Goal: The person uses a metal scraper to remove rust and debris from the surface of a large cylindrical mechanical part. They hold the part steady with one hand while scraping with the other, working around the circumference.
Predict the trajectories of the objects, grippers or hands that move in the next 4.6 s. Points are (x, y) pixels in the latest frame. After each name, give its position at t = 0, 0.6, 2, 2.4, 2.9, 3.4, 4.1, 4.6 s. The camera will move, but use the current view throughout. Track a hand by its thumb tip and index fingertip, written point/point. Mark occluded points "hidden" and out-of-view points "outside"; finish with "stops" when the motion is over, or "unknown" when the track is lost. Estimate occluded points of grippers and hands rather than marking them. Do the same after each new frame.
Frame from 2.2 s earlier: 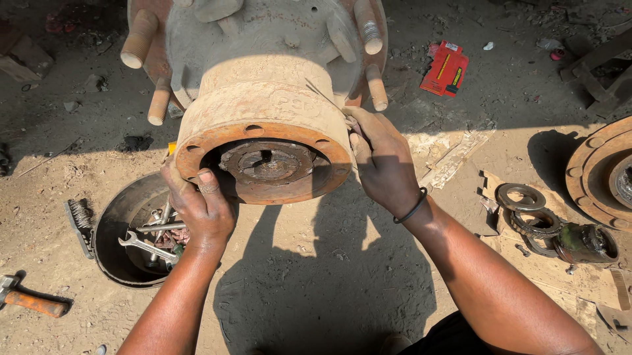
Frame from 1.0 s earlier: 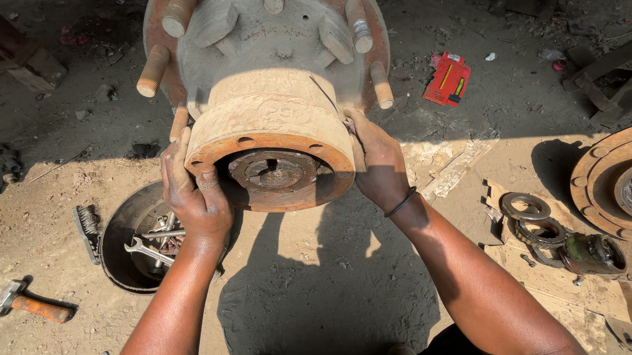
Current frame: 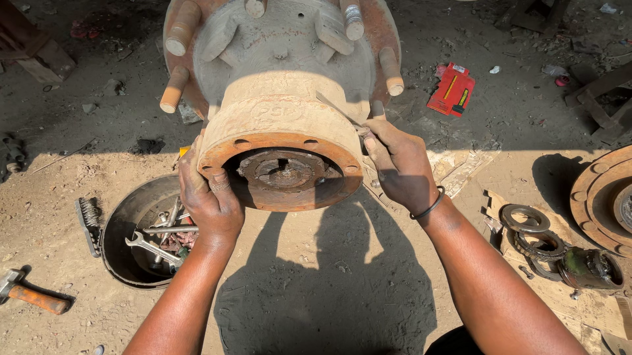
metal scraper knife with purple handle: (360, 129) (361, 121) (362, 113) (364, 116) (366, 127) (370, 125) (363, 136) (366, 134)
right hand: (368, 138)/(362, 124) (366, 129)/(362, 112) (364, 119)/(360, 105) (365, 124)/(365, 114) (367, 136)/(365, 122) (364, 137)/(361, 121) (364, 146)/(360, 126) (371, 146)/(367, 132)

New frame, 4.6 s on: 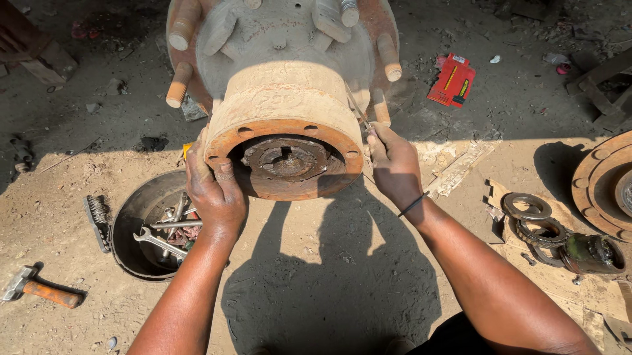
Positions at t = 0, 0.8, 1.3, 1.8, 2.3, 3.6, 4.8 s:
metal scraper knife with purple handle: (367, 125) (364, 123) (369, 116) (361, 115) (363, 109) (364, 114) (362, 110)
left hand: (224, 153)/(209, 130) (225, 156)/(208, 132) (225, 154)/(206, 132) (223, 157)/(211, 138) (225, 163)/(218, 148) (226, 165)/(218, 147) (231, 145)/(206, 114)
right hand: (373, 136)/(368, 123) (366, 135)/(361, 119) (372, 127)/(368, 110) (372, 126)/(367, 109) (373, 125)/(368, 107) stops

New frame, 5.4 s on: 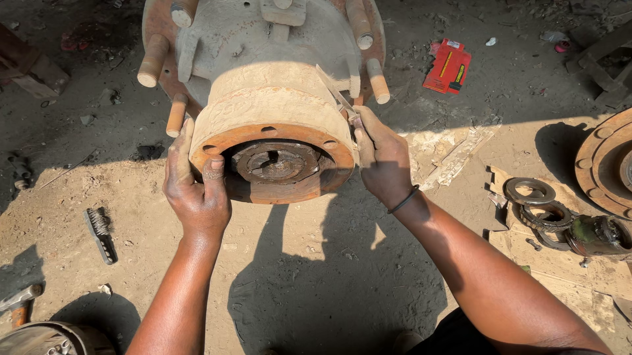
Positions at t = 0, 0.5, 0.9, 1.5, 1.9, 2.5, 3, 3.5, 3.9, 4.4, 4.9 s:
metal scraper knife with purple handle: (353, 114) (356, 120) (353, 122) (358, 112) (344, 118) (344, 113) (355, 109) (349, 114) (350, 114) (351, 110) (343, 98)
left hand: (218, 154)/(190, 126) (220, 154)/(194, 128) (217, 156)/(192, 129) (213, 155)/(188, 129) (215, 162)/(189, 138) (216, 166)/(190, 138) (214, 165)/(191, 138) stops
right hand: (359, 126)/(354, 108) (358, 130)/(352, 107) (358, 135)/(355, 111) (360, 130)/(356, 108) (358, 126)/(352, 104) (354, 127)/(349, 100) (364, 125)/(359, 100) (361, 122)/(354, 104) (356, 119)/(349, 107) (354, 115)/(349, 106) (348, 102)/(343, 89)

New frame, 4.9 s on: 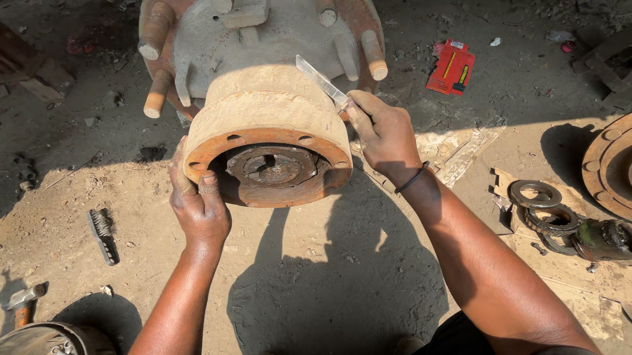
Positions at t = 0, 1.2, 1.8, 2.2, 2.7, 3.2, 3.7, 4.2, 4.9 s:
metal scraper knife with purple handle: (344, 101) (351, 118) (351, 120) (357, 115) (349, 115) (354, 115) (345, 105) (345, 92) (375, 78)
left hand: (210, 169)/(188, 141) (215, 170)/(191, 142) (215, 174)/(191, 147) (215, 175)/(193, 150) (217, 177)/(201, 159) (211, 172)/(184, 142) (228, 162)/(187, 126) (237, 169)/(192, 130) (243, 170)/(186, 127)
right hand: (349, 105)/(344, 92) (354, 124)/(348, 115) (357, 127)/(352, 112) (362, 124)/(358, 109) (355, 123)/(349, 109) (358, 129)/(352, 98) (353, 126)/(348, 91) (353, 108)/(348, 76) (371, 106)/(368, 79)

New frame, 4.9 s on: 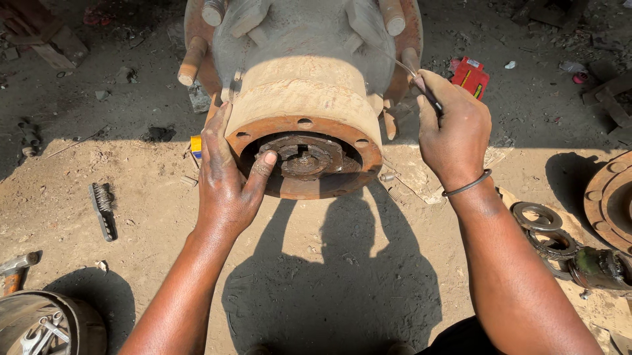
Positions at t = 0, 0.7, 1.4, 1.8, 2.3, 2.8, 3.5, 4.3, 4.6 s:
metal scraper knife with purple handle: (417, 79) (389, 99) (392, 93) (386, 85) (372, 94) (379, 92) (359, 86) (375, 83) (386, 81)
left hand: (277, 155)/(228, 106) (278, 154)/(228, 106) (278, 155)/(228, 106) (273, 153)/(226, 107) (267, 150)/(247, 99) (271, 139)/(250, 89) stops
right hand: (408, 106)/(409, 79) (403, 108)/(403, 83) (408, 127)/(408, 99) (399, 115)/(406, 99) (383, 118)/(378, 100) (396, 113)/(395, 96) (367, 109)/(361, 90) (377, 110)/(386, 90) (387, 100)/(390, 80)

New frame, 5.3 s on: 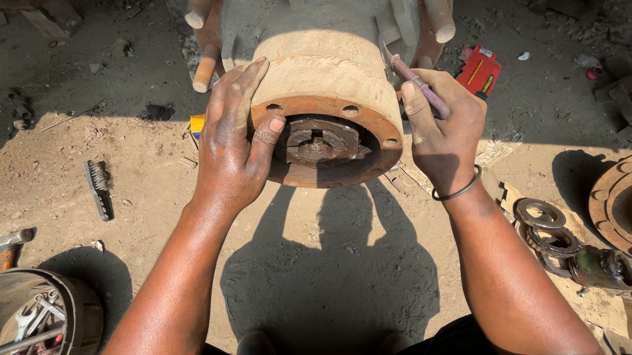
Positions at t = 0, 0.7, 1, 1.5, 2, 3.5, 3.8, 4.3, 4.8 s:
metal scraper knife with purple handle: (400, 67) (410, 89) (432, 98) (431, 87) (445, 85) (408, 94) (407, 97) (409, 101) (415, 102)
left hand: (284, 120)/(264, 68) (278, 120)/(255, 70) (274, 119)/(251, 72) (272, 120)/(249, 73) (267, 118)/(246, 75) (273, 123)/(249, 78) (277, 123)/(253, 79) (279, 127)/(255, 79) (282, 127)/(256, 79)
right hand: (415, 83)/(417, 78) (423, 106)/(419, 93) (447, 108)/(447, 109) (436, 94)/(438, 95) (454, 94)/(449, 69) (409, 116)/(413, 79) (413, 121)/(417, 87) (411, 122)/(415, 83) (410, 126)/(418, 82)

